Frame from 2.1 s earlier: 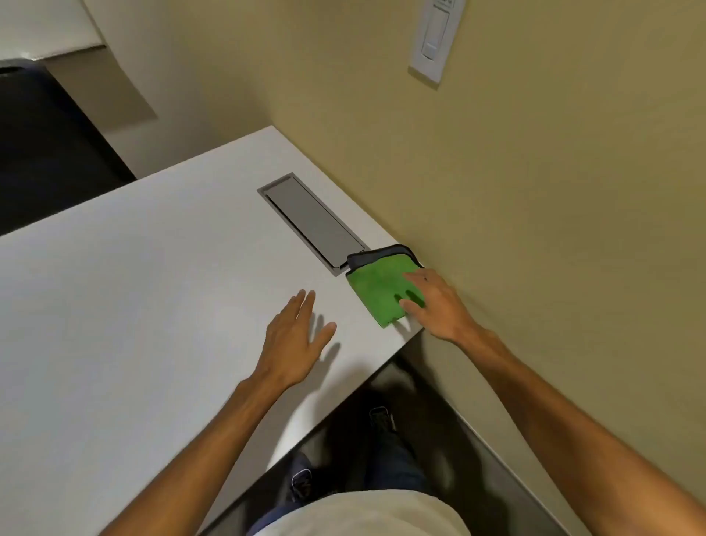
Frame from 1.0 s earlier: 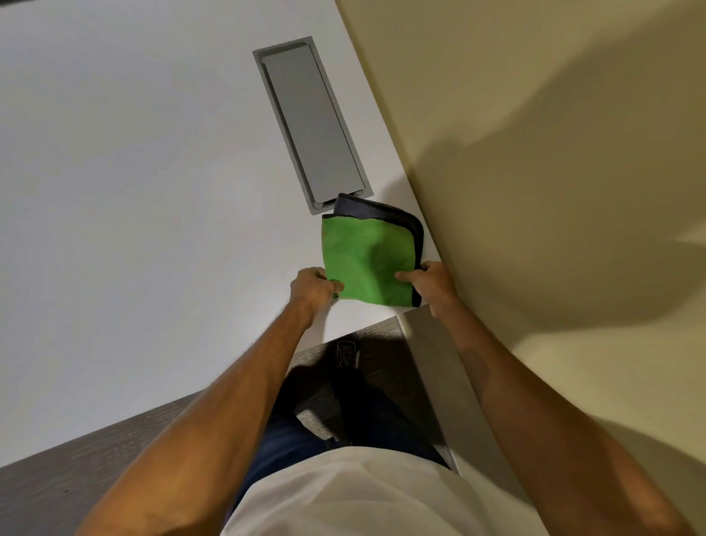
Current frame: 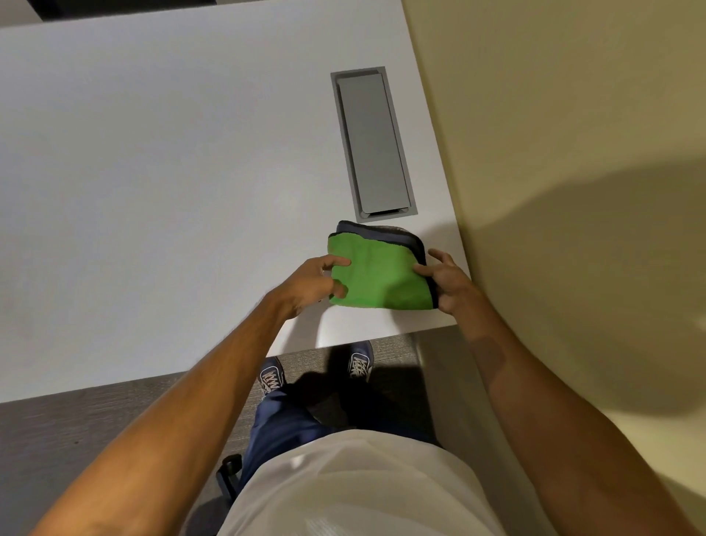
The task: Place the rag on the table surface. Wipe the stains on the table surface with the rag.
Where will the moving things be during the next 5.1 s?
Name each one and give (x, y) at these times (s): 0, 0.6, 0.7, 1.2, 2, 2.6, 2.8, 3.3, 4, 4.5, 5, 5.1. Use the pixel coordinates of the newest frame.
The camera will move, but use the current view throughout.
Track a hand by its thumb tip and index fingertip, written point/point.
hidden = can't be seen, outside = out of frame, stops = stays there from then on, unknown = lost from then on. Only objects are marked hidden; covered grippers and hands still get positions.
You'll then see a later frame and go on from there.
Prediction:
green rag with black trim: (379, 269) (318, 257) (287, 256) (118, 298) outside outside outside outside outside outside outside outside
left hand: (341, 297)/(349, 264) (281, 309)/(279, 259) (255, 311)/(250, 260) (89, 342)/(77, 313) outside outside outside (6, 388)/outside outside (8, 352)/outside outside outside
right hand: (411, 270)/(424, 254) (350, 257)/(344, 233) (324, 255)/(318, 230) (149, 287)/(135, 261) outside (14, 355)/(8, 333) (17, 360)/(14, 338) (58, 311)/(76, 285) (68, 308)/(76, 278) stops

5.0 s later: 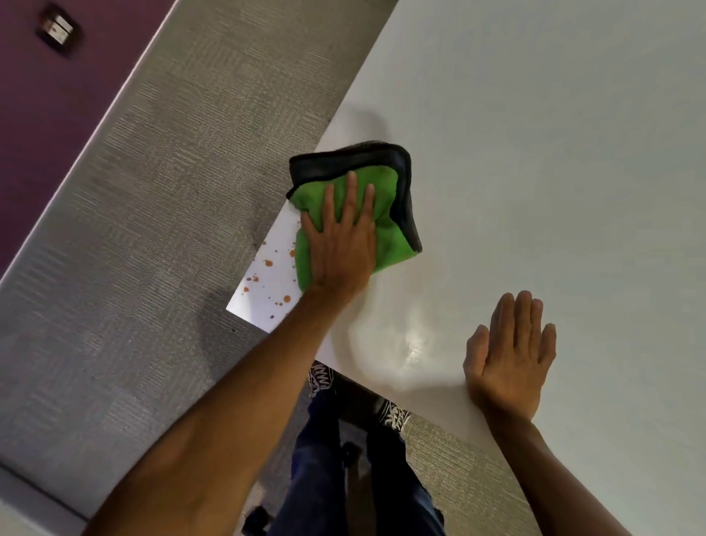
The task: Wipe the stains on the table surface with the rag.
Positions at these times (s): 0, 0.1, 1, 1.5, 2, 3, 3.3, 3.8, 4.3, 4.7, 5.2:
green rag with black trim: (353, 210) (336, 188) (308, 262) (417, 226) (276, 221) (332, 243) (321, 196) (297, 268) (329, 267) (285, 229) (369, 221)
left hand: (367, 220)/(359, 183) (354, 201)/(345, 168) (332, 261)/(318, 259) (419, 239)/(419, 232) (294, 221)/(282, 218) (343, 242)/(331, 237) (342, 200)/(329, 195) (308, 262)/(296, 260) (344, 278)/(332, 271) (303, 230)/(289, 228) (372, 234)/(365, 227)
right hand: (490, 332)/(519, 298) (491, 332)/(518, 300) (492, 332)/(518, 302) (490, 332)/(516, 299) (489, 332)/(517, 300) (439, 269)/(463, 231) stops

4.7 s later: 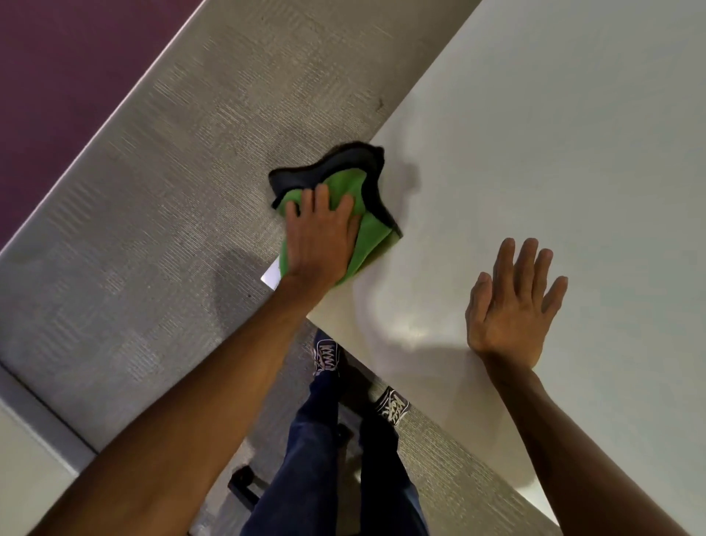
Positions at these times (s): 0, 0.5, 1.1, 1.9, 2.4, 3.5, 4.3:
green rag with black trim: (334, 210) (422, 217) (306, 253) (401, 306) (417, 266) (346, 247) (392, 302)
left hand: (352, 214)/(338, 209) (422, 231)/(416, 222) (331, 252)/(315, 249) (413, 313)/(406, 311) (429, 275)/(424, 270) (354, 259)/(347, 251) (408, 317)/(407, 315)
right hand: (493, 279)/(525, 244) (493, 278)/(522, 245) (491, 282)/(521, 245) (506, 295)/(533, 259) stops

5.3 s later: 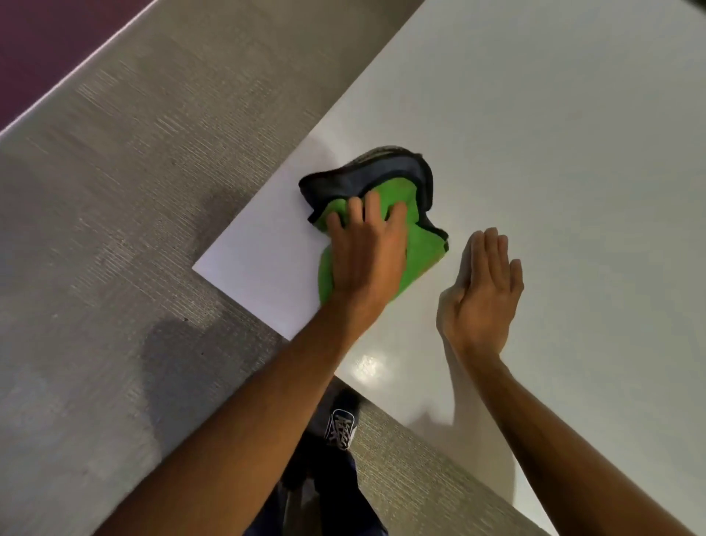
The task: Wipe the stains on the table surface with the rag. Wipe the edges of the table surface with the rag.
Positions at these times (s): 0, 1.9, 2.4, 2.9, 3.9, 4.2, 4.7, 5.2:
green rag with black trim: (375, 221) (197, 259) (228, 310) (257, 360) (268, 312) (219, 274) (308, 350) (210, 269)
left hand: (379, 219)/(379, 216) (144, 245)/(145, 237) unknown
right hand: (466, 285)/(488, 238) (464, 268)/(460, 238) unknown

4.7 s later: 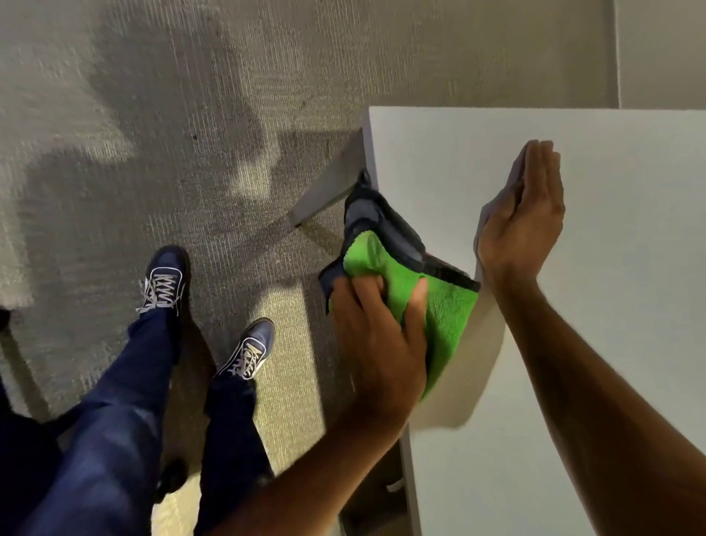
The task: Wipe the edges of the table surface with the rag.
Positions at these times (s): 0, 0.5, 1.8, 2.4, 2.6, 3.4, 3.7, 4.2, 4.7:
green rag with black trim: (399, 290) (385, 126) (412, 117) (473, 118) (526, 117) (491, 115) (546, 121) (445, 109) (558, 121)
left hand: (420, 284)/(388, 295) (403, 102)/(360, 125) (440, 96)/(447, 91) (502, 90)/(495, 115) (550, 91)/(538, 116) (512, 93)/(481, 129) (561, 97)/(533, 128) (453, 106)/(476, 90) (580, 136)/(606, 119)
right hand: (528, 183)/(542, 147) (524, 180)/(542, 148) (522, 188)/(542, 152) (526, 188)/(543, 154) (528, 177)/(540, 159) (529, 181)/(550, 156) (544, 187)/(579, 172) (548, 182)/(574, 177) (554, 201)/(580, 186)

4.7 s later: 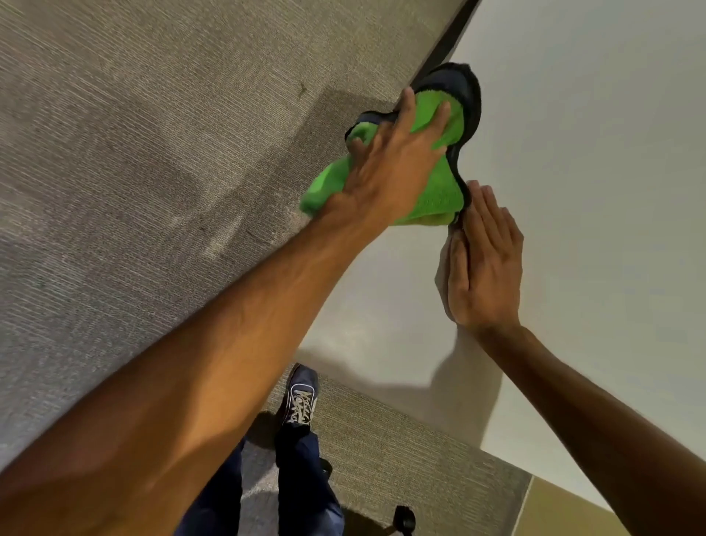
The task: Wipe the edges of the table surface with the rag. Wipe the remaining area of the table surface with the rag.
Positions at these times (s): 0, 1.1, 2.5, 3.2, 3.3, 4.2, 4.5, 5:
green rag with black trim: (406, 151) (381, 229) (458, 330) (572, 268) (545, 280) (614, 356) (477, 366) (567, 252)
left hand: (434, 154)/(439, 111) (424, 249)/(433, 206) (370, 271)/(379, 223) (380, 268)/(378, 220) (379, 268)/(378, 221) (376, 272)/(373, 223) (386, 281)/(389, 231) (384, 282)/(392, 238)
right hand: (469, 236)/(474, 192) (512, 219)/(526, 188) (384, 369)/(413, 271) (554, 239)/(569, 233) (524, 252)/(538, 244) (575, 326)/(591, 336) (420, 373)/(439, 358) (513, 232)/(534, 210)

